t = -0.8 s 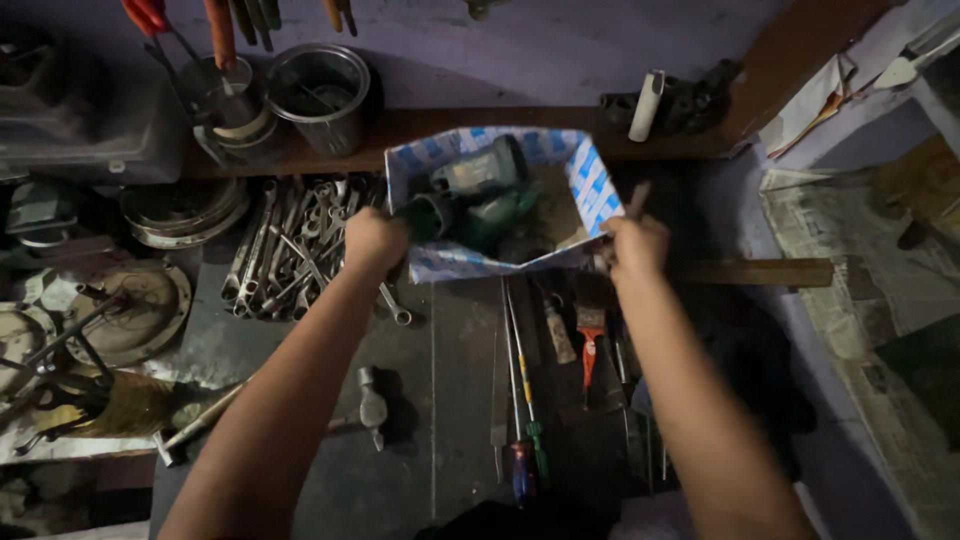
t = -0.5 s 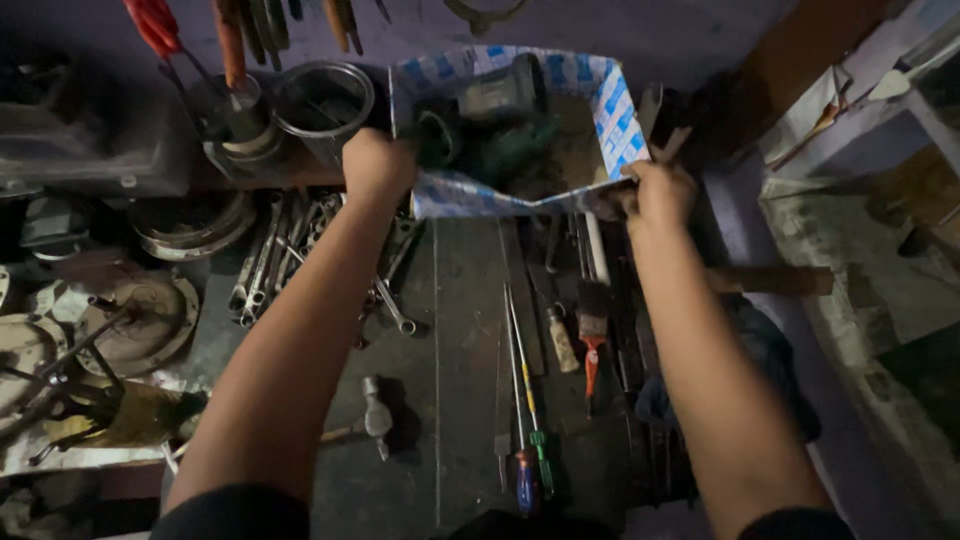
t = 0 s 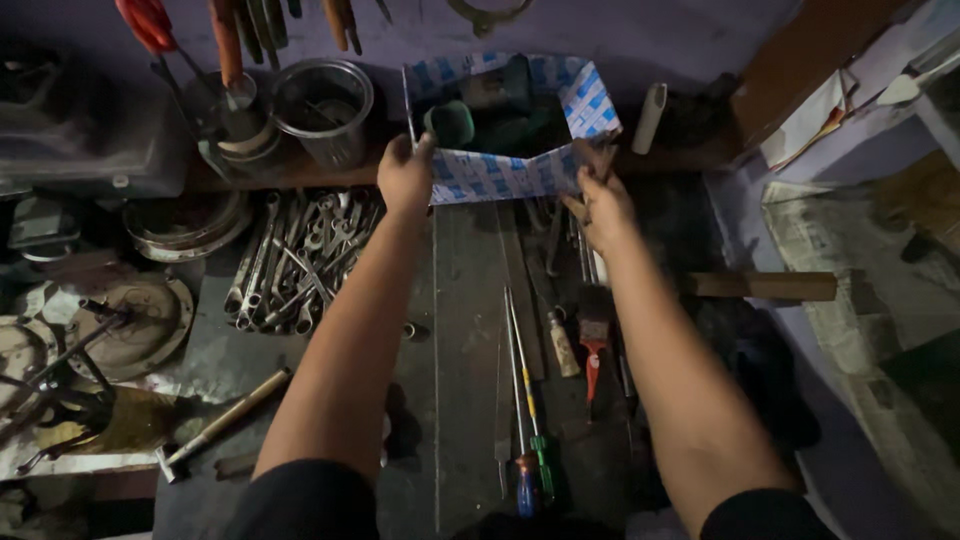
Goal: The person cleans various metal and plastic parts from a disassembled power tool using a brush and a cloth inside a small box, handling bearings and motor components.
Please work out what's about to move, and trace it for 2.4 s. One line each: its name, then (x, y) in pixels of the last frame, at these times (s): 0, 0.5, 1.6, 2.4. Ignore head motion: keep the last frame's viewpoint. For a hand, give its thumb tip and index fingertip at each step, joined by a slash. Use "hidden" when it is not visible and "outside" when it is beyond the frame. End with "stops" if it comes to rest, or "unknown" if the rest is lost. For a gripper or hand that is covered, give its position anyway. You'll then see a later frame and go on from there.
small dark brown flat metal piece: (595, 158) (521, 300) (487, 327) (460, 334)
left hand: (428, 136)/(418, 134) (449, 319)/(453, 299) (473, 340)/(475, 316) (462, 340)/(465, 325)
right hand: (583, 169)/(582, 143) (511, 306)/(528, 284) (505, 330)/(507, 320) (495, 329)/(494, 314)

